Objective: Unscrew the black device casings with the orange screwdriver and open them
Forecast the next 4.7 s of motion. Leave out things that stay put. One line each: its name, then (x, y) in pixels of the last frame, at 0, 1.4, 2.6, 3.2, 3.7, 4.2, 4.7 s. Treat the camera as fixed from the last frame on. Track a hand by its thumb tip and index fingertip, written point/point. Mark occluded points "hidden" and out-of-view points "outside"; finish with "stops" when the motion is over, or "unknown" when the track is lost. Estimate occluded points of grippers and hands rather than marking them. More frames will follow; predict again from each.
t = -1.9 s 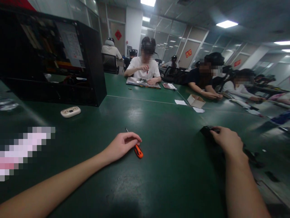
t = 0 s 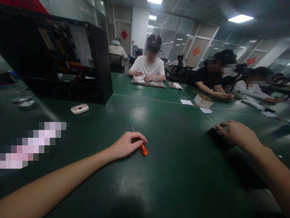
orange and black screwdriver: (140, 144) (140, 144) (146, 138) (141, 130) (150, 119) (159, 124) (153, 125)
black device casing with green circuit board: (243, 171) (243, 171) (226, 164) (140, 146) (141, 142) stops
flat black casing lid: (245, 168) (245, 168) (229, 160) (141, 144) stops
left hand: (144, 141)/(147, 143) (143, 140)/(147, 145) (143, 140)/(148, 137) (139, 132)/(144, 128) (147, 153)/(147, 128) (145, 153)/(149, 138) (144, 153)/(148, 138)

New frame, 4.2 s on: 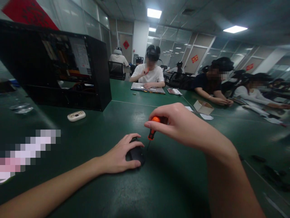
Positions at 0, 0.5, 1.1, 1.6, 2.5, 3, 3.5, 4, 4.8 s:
orange and black screwdriver: (151, 134) (146, 135) (144, 136) (147, 132) (147, 132) (147, 131) (145, 131) (144, 130) (143, 139)
left hand: (140, 165)/(145, 147) (139, 164)/(144, 147) (139, 164)/(144, 145) (140, 165)/(143, 137) (138, 165)/(144, 146) (139, 165)/(144, 146) (138, 165)/(144, 146) (139, 165)/(145, 149) (139, 165)/(144, 148)
right hand: (145, 123)/(151, 127) (138, 125)/(147, 131) (136, 124)/(145, 128) (142, 117)/(148, 122) (140, 120)/(148, 123) (141, 116)/(147, 120) (139, 114)/(145, 120) (137, 113)/(142, 119) (141, 132)/(136, 135)

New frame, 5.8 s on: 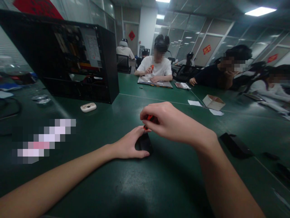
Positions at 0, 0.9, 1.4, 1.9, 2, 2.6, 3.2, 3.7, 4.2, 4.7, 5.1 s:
orange and black screwdriver: (147, 125) (146, 126) (147, 125) (150, 127) (150, 127) (147, 124) (150, 135) (152, 142) (170, 145) (170, 143) (169, 143)
flat black casing lid: (145, 142) (145, 143) (145, 143) (145, 143) (145, 143) (144, 143) (139, 144) (139, 141) (142, 142) stops
left hand: (149, 155)/(152, 131) (148, 155)/(152, 132) (148, 155)/(152, 133) (148, 158)/(151, 134) (149, 158)/(151, 134) (148, 158)/(152, 133) (147, 158)/(150, 134) (147, 152)/(146, 141) (148, 150)/(146, 140) stops
right hand: (147, 122)/(144, 124) (145, 127)/(139, 124) (145, 125)/(142, 125) (146, 125)/(148, 125) (147, 125)/(149, 126) (146, 122)/(142, 117) (136, 133)/(135, 133) (155, 143)/(164, 144) (171, 141)/(180, 147) stops

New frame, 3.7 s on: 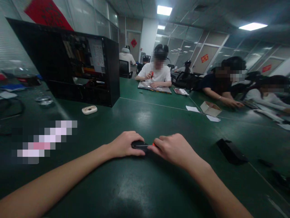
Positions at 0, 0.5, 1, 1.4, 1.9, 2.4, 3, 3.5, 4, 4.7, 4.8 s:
orange and black screwdriver: (150, 146) (167, 149) (168, 147) (167, 147) (165, 148) (175, 141) (168, 146) (160, 146) (163, 143) stops
black device casing with green circuit board: (138, 147) (141, 148) (141, 148) (140, 147) (140, 148) (141, 148) (141, 148) (142, 144) (141, 141) (146, 143) (146, 143)
flat black casing lid: (138, 144) (141, 145) (141, 146) (140, 145) (140, 146) (141, 146) (141, 145) (142, 139) (140, 135) (143, 135) (144, 134)
left hand: (145, 155)/(144, 145) (146, 153)/(145, 144) (147, 152)/(145, 144) (146, 152)/(145, 144) (146, 154)/(144, 144) (147, 154)/(145, 143) (146, 154)/(144, 143) (144, 149)/(146, 131) (143, 141)/(143, 133) (142, 145)/(146, 130) (137, 135)/(144, 127)
right hand: (153, 146)/(161, 148) (169, 145)/(177, 151) (170, 145)/(178, 150) (168, 145)/(176, 150) (161, 141)/(168, 153) (174, 133)/(177, 145) (166, 138)/(172, 149) (160, 135)/(162, 150) (163, 133)/(165, 147) stops

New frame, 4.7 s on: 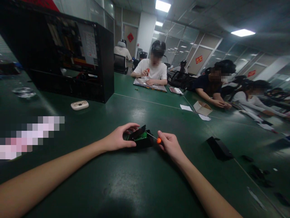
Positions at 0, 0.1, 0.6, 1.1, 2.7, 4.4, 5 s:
orange and black screwdriver: (157, 139) (158, 139) (166, 136) (173, 134) hidden hidden (171, 141)
black device casing with green circuit board: (140, 140) (141, 141) (147, 134) (155, 129) (163, 140) hidden (187, 129)
flat black casing lid: (137, 133) (139, 131) (146, 125) (155, 119) (166, 125) hidden (193, 122)
left hand: (137, 142)/(140, 127) (131, 133)/(139, 124) (119, 112)/(133, 119) (121, 113)/(134, 119) (124, 118)/(135, 121) stops
right hand: (158, 130)/(159, 143) (158, 130)/(160, 143) (166, 126)/(166, 139) (172, 124)/(170, 135) (167, 128)/(172, 139) unknown

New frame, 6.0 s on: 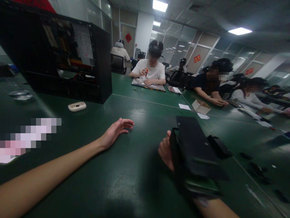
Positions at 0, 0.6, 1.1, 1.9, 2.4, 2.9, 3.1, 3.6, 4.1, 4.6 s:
orange and black screwdriver: (172, 129) (172, 121) (164, 117) (157, 128) (153, 129) (143, 131) (139, 129) stops
black device casing with green circuit board: (165, 120) (154, 117) (153, 120) (142, 137) (135, 138) (135, 138) (134, 138) (131, 140) (135, 157) (139, 162)
flat black casing lid: (168, 115) (155, 113) (154, 118) (120, 131) (124, 125) (123, 125) (124, 127) (126, 133) (129, 134) (131, 137)
left hand: (123, 116)/(134, 122) (154, 117)/(155, 108) (152, 121)/(155, 115) (125, 135)/(129, 125) (131, 129)/(133, 122) (131, 129)/(134, 123) (131, 132)/(135, 125) (131, 146)/(139, 127) (133, 144)/(141, 131) (134, 147)/(141, 135)

